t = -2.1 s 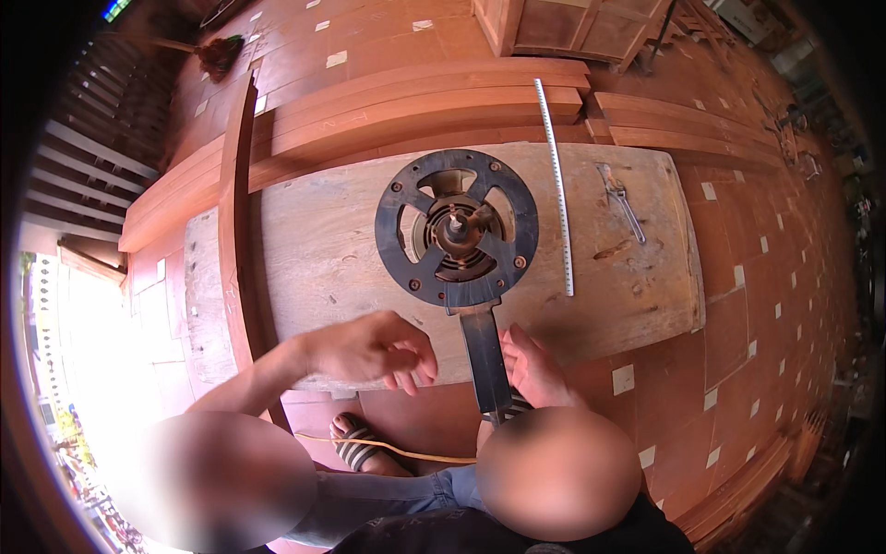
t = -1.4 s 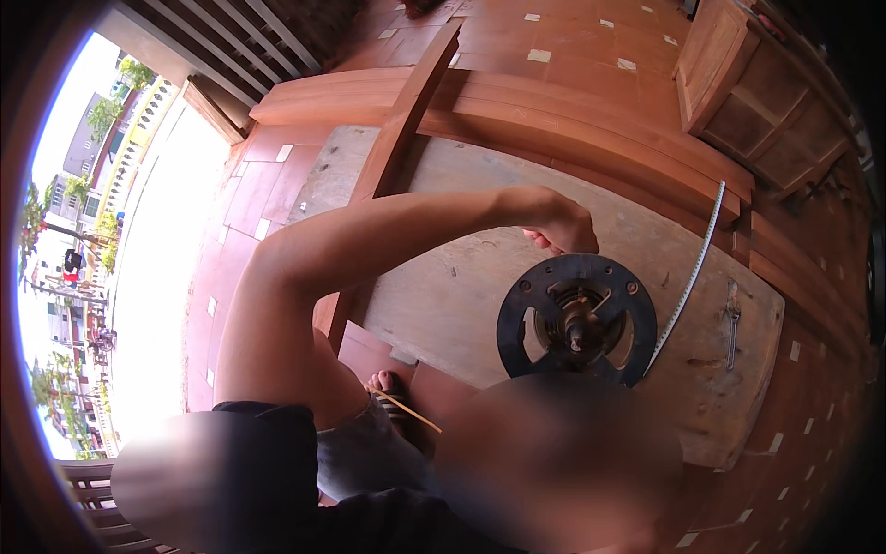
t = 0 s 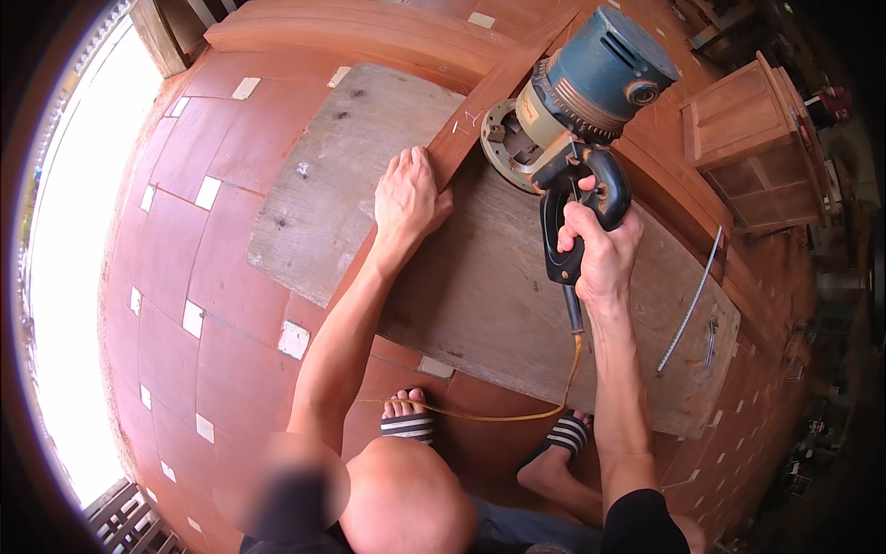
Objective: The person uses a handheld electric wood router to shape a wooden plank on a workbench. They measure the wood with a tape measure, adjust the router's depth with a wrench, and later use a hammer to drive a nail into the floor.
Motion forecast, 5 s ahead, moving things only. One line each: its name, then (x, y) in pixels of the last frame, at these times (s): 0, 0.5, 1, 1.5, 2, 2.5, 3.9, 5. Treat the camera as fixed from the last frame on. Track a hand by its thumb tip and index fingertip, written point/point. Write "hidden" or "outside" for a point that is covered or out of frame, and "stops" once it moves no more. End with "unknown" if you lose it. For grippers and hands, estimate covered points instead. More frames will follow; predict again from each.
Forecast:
blue and beige electric wood router: (574, 108) (529, 103) (533, 102) (530, 116) (528, 86) (529, 105) (522, 110) (516, 112)
long reddish wooden plank with a slot: (440, 159) (453, 154) (409, 190) stops
left hand: (443, 188)/(421, 163) (453, 182)/(431, 158) (493, 118)/(476, 108) (496, 121)/(471, 114) (486, 115)/(460, 112) (498, 116)/(471, 109) (498, 116)/(462, 104) (495, 120)/(454, 92)
right hand: (571, 202)/(581, 184) (538, 173)/(540, 160) (548, 173)/(549, 159) (553, 168)/(556, 157) (552, 161)/(555, 148) (558, 164)/(558, 156) (566, 155)/(569, 152) (556, 165)/(558, 161)

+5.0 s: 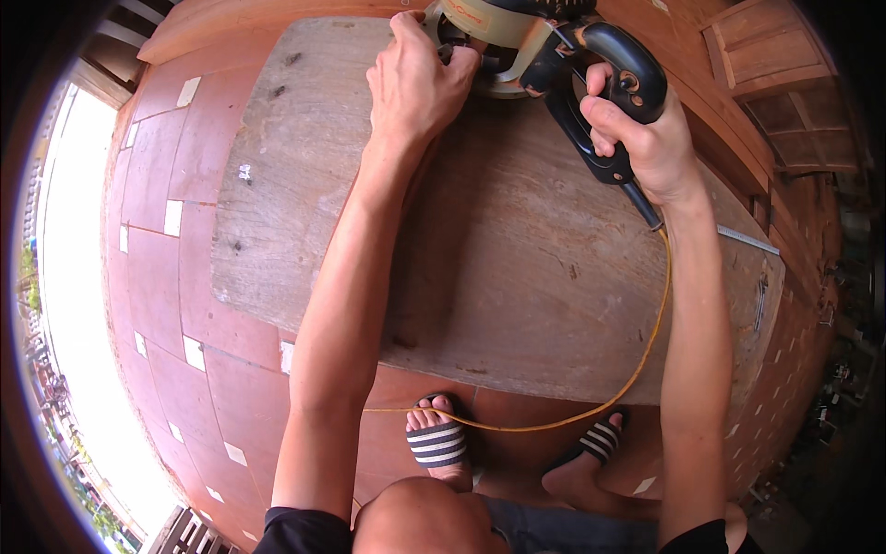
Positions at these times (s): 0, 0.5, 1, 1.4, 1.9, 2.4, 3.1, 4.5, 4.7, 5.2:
blue and beige electric wood router: (509, 28) (523, 32) (522, 26) (519, 26) (500, 31) (493, 36) (710, 62) (693, 169) (685, 186) (685, 186)
long reddish wooden plank with a slot: (419, 169) (419, 169) (419, 169) (419, 169) (419, 169) (419, 169) (419, 169) (419, 169) (419, 169) (443, 82)
left hand: (481, 47)/(415, 21) (484, 48)/(432, 24) (476, 42)/(441, 35) (474, 37)/(438, 34) (478, 43)/(426, 46) (465, 46)/(420, 45) (341, 42)/(341, 44) (338, 43)/(345, 46) (341, 42)/(347, 44) (449, 102)/(416, 53)
right hand: (585, 101)/(587, 95) (605, 99)/(607, 90) (602, 90)/(602, 73) (597, 87)/(598, 77) (583, 98)/(588, 89) (578, 108)/(579, 104) (726, 159)/(720, 140) (696, 249)/(661, 261) (713, 245)/(683, 265) (706, 219)/(703, 227)

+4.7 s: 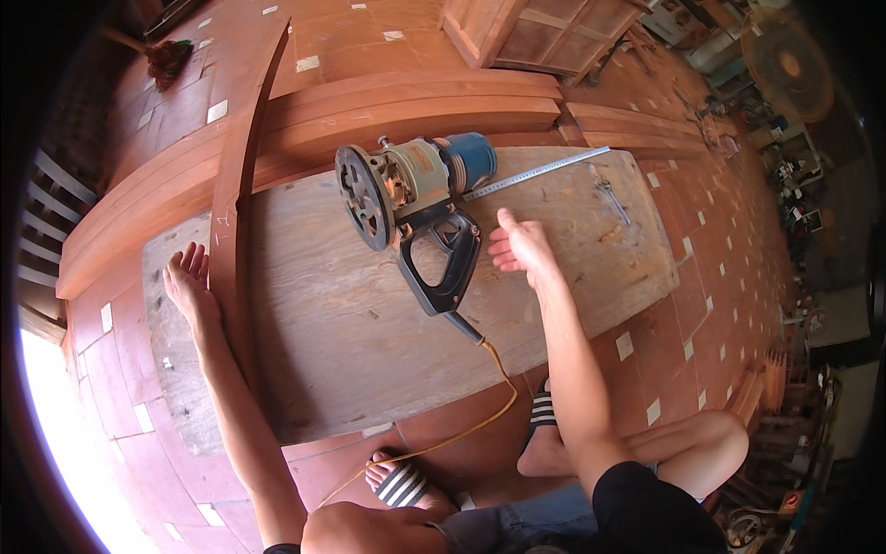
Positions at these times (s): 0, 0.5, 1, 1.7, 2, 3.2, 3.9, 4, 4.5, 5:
long reddish wooden plank with a slot: (228, 249) (228, 254) (231, 273) (252, 325) (255, 336) stops
white measuring tape strip: (540, 170) (543, 174) (552, 169) (422, 96) (182, 362) (187, 345) (184, 298) (179, 316) (202, 398) (209, 413)
left hand: (175, 253)/(181, 249) (240, 261)/(209, 243) (252, 295)/(221, 293) (303, 413)/(250, 381) (308, 413)/(259, 380) (214, 354)/(226, 347) (231, 345)/(243, 356) (224, 353)/(237, 358) (233, 383)/(239, 381) (250, 392)/(254, 389)
right hand: (500, 205)/(492, 239) (505, 184)/(511, 191) (546, 196)/(541, 201) (480, 245)/(470, 219) (287, 330)/(288, 330) (256, 325)/(265, 322) (265, 308)/(280, 308) (268, 317)/(282, 317) (273, 363)/(277, 359) (296, 369)/(298, 363)

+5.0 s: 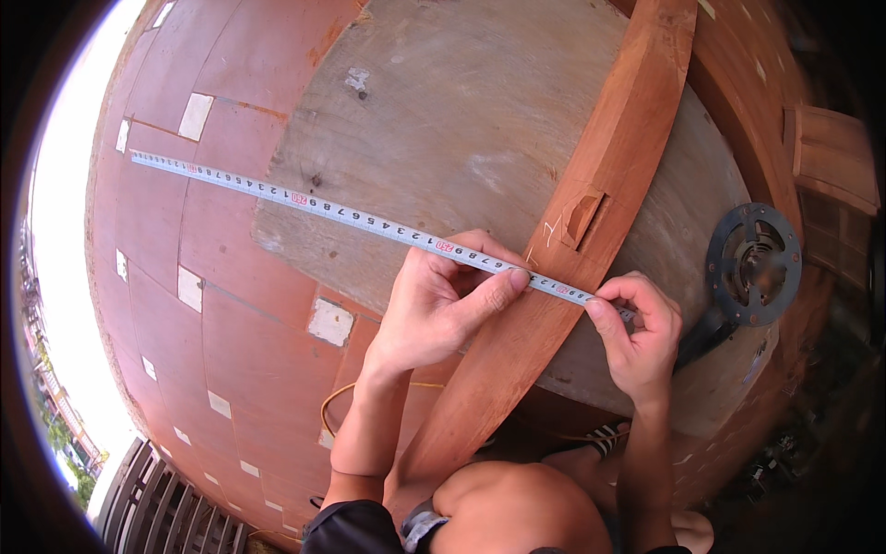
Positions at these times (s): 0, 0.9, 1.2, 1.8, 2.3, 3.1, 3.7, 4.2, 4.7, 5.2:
blue and beige electric wood router: (756, 270) (756, 270) (756, 270) (756, 270) (756, 270) (756, 270) (756, 270) (759, 270) (797, 307) (787, 321)
long reddish wooden plank with a slot: (588, 224) (588, 224) (588, 224) (588, 224) (588, 224) (625, 240) (796, 164) stops
white measuring tape strip: (374, 224) (442, 149) (444, 151) (442, 156) (442, 157) (838, 285) (757, 338) stops
small metal adjustable wrench: (759, 353) (759, 353) (759, 353) (759, 353) (759, 353) (759, 353) (759, 353) (750, 337) (761, 361) (786, 363)
left hand: (523, 282)/(522, 275) (525, 187)/(527, 195) (522, 186)/(523, 198) (517, 191)/(529, 199) unknown
right hand: (590, 300)/(601, 300) (609, 238)/(618, 247) (606, 240)/(615, 246) (604, 242)/(615, 250) (604, 242)/(615, 249) (814, 347)/(808, 347) (737, 355)/(743, 354) (743, 344)/(745, 341) (752, 363)/(750, 357) (774, 364)/(768, 370)

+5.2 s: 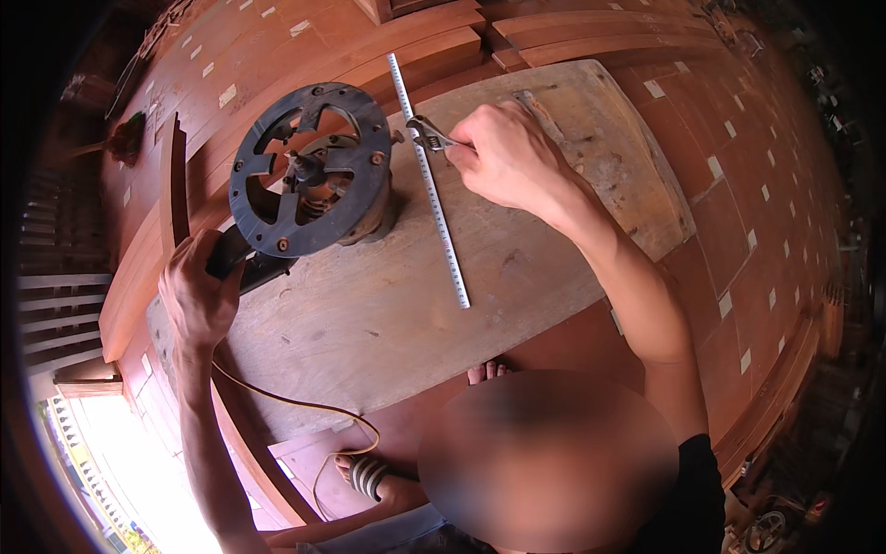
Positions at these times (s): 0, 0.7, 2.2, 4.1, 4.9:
blue and beige electric wood router: (323, 177) (326, 170) (319, 184) (323, 160) (311, 161)
small metal adjustable wrench: (435, 136) (412, 144) (404, 151) (453, 215) (453, 215)
left hand: (234, 259)/(221, 245) (287, 217)/(240, 139) (298, 207)/(241, 144) (264, 164)/(246, 111) (249, 157)/(245, 110)
right hand: (464, 147)/(481, 157) (436, 160)/(441, 159) (381, 155)/(392, 148) (366, 199)/(370, 140) (323, 205)/(327, 149)

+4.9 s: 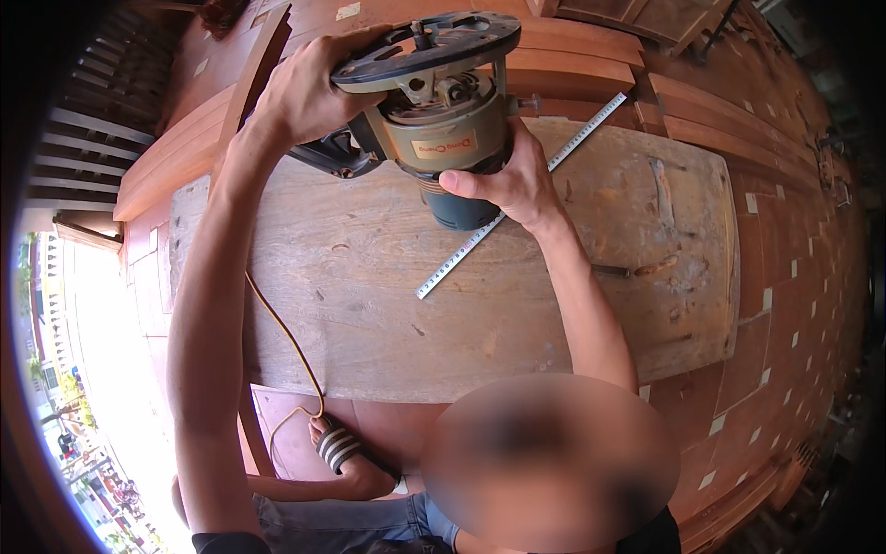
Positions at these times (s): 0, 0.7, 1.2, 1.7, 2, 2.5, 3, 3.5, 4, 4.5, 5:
blue and beige electric wood router: (443, 125) (440, 124) (464, 147) (463, 154) (460, 153) (458, 155) (461, 155) (455, 150) (453, 156) stops
white measuring tape strip: (496, 223) (496, 223) (496, 223) (496, 223) (496, 223) (496, 223) (496, 223) (529, 179) (644, 219) (726, 262) (726, 237)
small metal adjustable wrench: (605, 270) (605, 270) (605, 270) (605, 270) (605, 270) (605, 270) (581, 267) (584, 181) (658, 191) (729, 249) (722, 235)
left hand: (374, 85)/(389, 30) (369, 93)/(383, 25) (417, 174)/(411, 47) (389, 172)/(411, 51) (380, 171)/(411, 53) (384, 168)/(413, 54) (403, 169)/(401, 53) (389, 159)/(392, 59) (400, 152)/(384, 61) (389, 151)/(387, 62) (391, 156)/(388, 63)
right hand: (446, 185)/(463, 118) (448, 212)/(454, 137) (456, 249)/(467, 184) (558, 181)/(553, 164) (564, 169)/(555, 189) (549, 163)/(549, 186) (594, 283)/(599, 262) (537, 185)/(555, 201) (644, 198)/(644, 205) (725, 256)/(730, 254) (721, 244)/(726, 243)

